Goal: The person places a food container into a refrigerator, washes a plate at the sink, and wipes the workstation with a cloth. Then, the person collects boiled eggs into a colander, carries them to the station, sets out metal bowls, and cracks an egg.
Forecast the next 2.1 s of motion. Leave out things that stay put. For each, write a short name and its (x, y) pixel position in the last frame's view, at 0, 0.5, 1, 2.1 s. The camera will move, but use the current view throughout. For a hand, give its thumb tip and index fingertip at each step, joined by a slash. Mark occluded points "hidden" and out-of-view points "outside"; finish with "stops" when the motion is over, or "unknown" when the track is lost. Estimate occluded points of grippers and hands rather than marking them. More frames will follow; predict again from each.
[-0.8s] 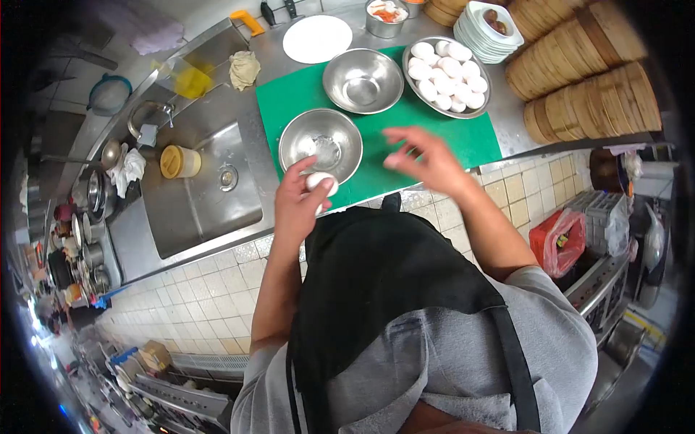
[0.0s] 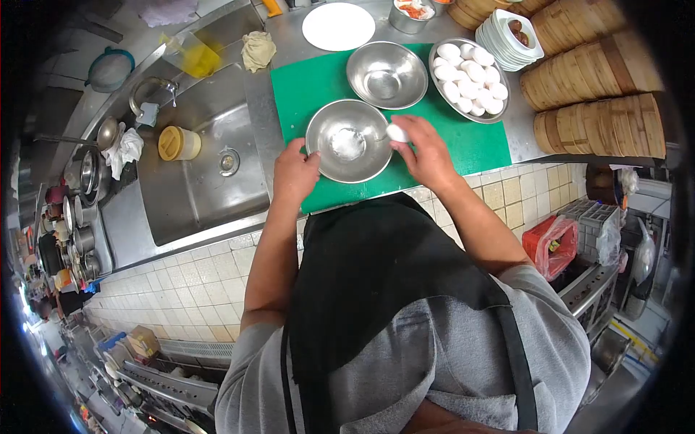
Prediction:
white egg: (397, 132) (370, 127) (354, 134) (346, 133)
left hand: (319, 153)/(309, 144) (344, 147)/(335, 115) (352, 148)/(348, 127) (341, 144)/(342, 123)
right hand: (397, 143)/(395, 120) (370, 131)/(368, 115) (358, 144)/(353, 126) (370, 137)/(352, 120)

